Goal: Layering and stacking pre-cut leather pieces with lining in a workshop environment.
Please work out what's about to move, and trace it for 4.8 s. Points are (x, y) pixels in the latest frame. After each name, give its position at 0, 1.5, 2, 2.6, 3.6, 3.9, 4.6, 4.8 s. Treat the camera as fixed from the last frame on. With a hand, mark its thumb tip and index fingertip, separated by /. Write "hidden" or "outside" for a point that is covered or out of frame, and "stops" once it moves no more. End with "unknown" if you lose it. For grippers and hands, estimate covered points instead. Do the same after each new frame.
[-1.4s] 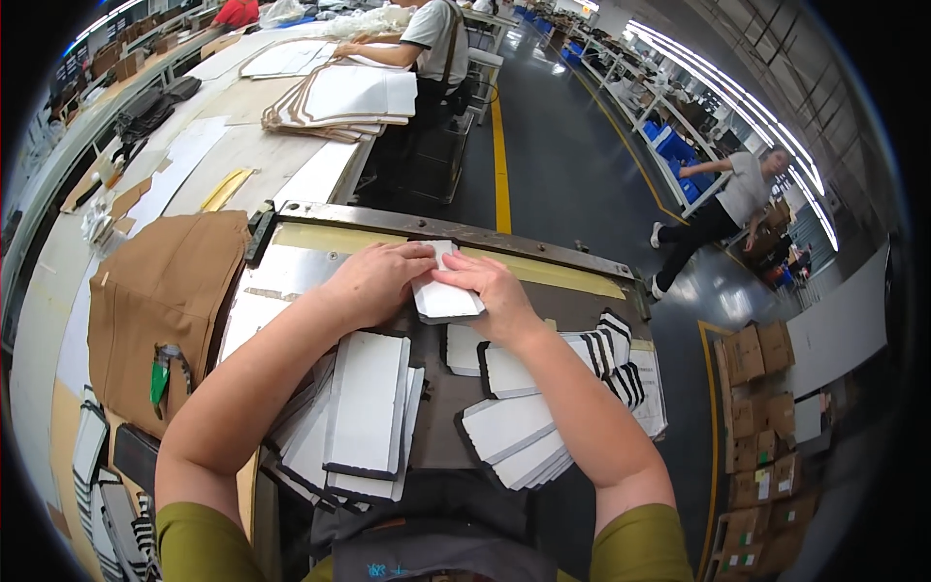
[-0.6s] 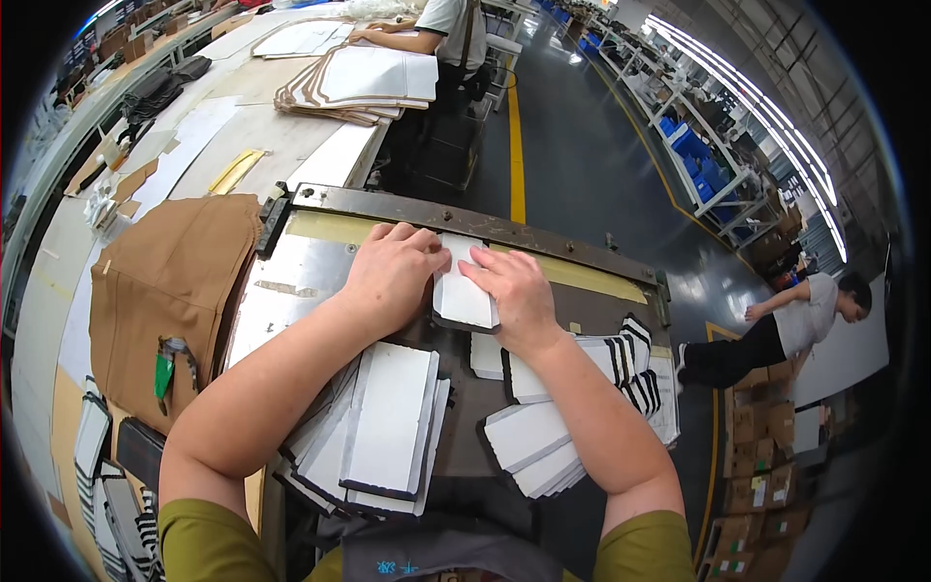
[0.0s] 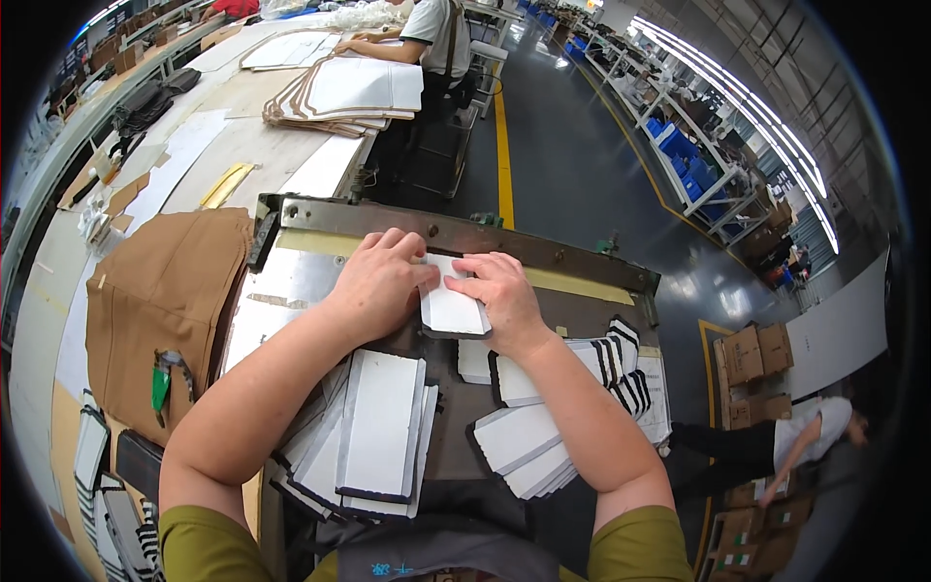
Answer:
white-lined dark leather piece: (452, 298) (455, 285) (461, 285) (447, 305) (383, 422) stops
white-lined dark leather piece: (521, 377) (521, 377) (521, 377) (521, 377) (522, 372) (538, 357) (542, 217) (448, 287)
left hand: (411, 289)/(430, 275) (418, 283)/(443, 265) (418, 282)/(443, 265) (416, 286)/(436, 276) (432, 401)/(458, 398) (479, 395)/(518, 373) (461, 290)/(463, 250) (418, 284)/(447, 257)
right hand: (466, 310)/(449, 284) (466, 303)/(453, 270) (470, 302)/(451, 270) (462, 307)/(454, 272) (552, 393)/(520, 344) (557, 386)/(529, 333) (534, 219)/(534, 195) (452, 300)/(436, 278)

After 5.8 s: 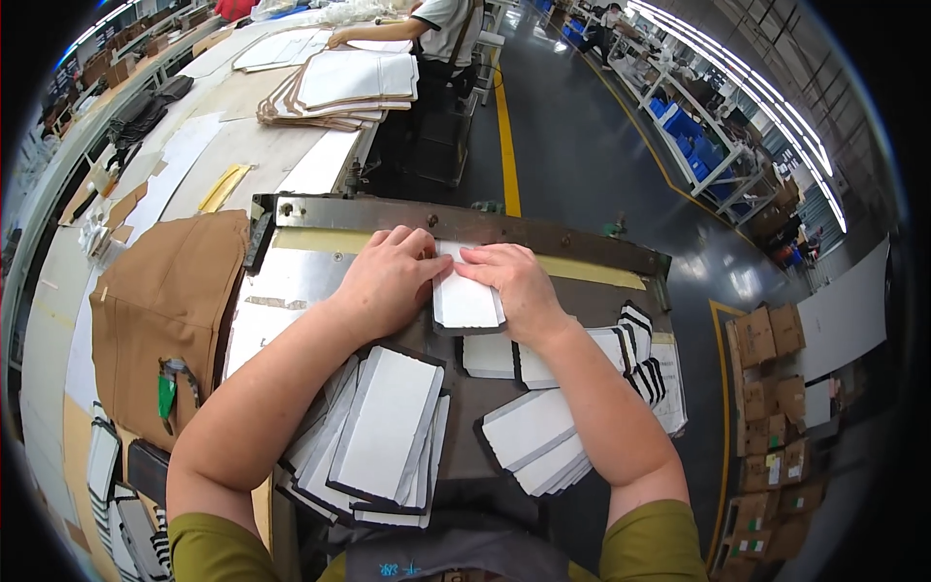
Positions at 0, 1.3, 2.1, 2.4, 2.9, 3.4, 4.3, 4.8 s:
white-lined dark leather piece: (467, 291) (450, 258) (463, 278) (461, 284) (458, 287) (413, 414) (412, 427) (412, 427)
white-lined dark leather piece: (540, 367) (540, 367) (540, 367) (540, 367) (540, 367) (540, 367) (568, 322) (680, 207)
left hand: (423, 283)/(447, 263) (435, 287)/(460, 265) (424, 275)/(447, 261) (429, 282)/(444, 268) (422, 276)/(438, 272) (373, 387)/(412, 382) (529, 342)/(557, 316) (548, 385)/(560, 365)
right hand: (478, 296)/(458, 269) (473, 288)/(465, 282) (481, 297)/(458, 262) (475, 295)/(456, 263) (485, 286)/(474, 257) (578, 373)/(547, 331) (578, 350)/(566, 330) (680, 222)/(683, 234)

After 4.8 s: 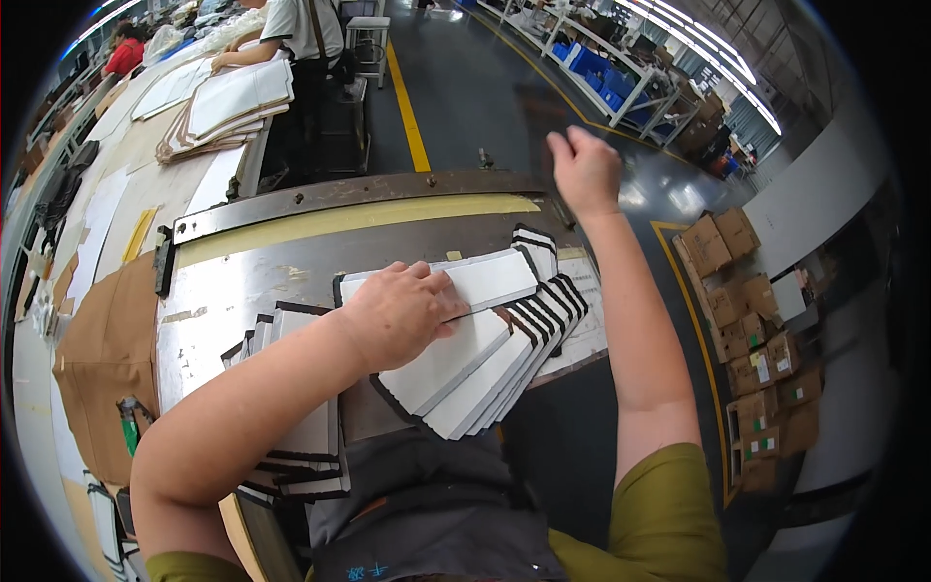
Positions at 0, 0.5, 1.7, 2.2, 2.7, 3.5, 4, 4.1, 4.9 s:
white-lined dark leather piece: (547, 121) (332, 254) (336, 259) (340, 272) (340, 174) (334, 241) (344, 253) (343, 256) (297, 287)
left hand: (449, 331)/(461, 310) (306, 260)/(320, 243) (305, 265)/(321, 249) (308, 278)/(318, 263) (295, 220)/(281, 182) (312, 268)/(339, 246) (311, 260)/(323, 244) (309, 261)/(323, 247) (262, 272)/(282, 248)
right hand: (550, 135)/(560, 147) (360, 266)/(334, 245) (360, 267)/(339, 244) (357, 273)/(332, 235) (376, 204)/(382, 195) (359, 259)/(334, 236) (367, 256)/(336, 236) (363, 258)/(334, 237) (433, 265)/(408, 234)

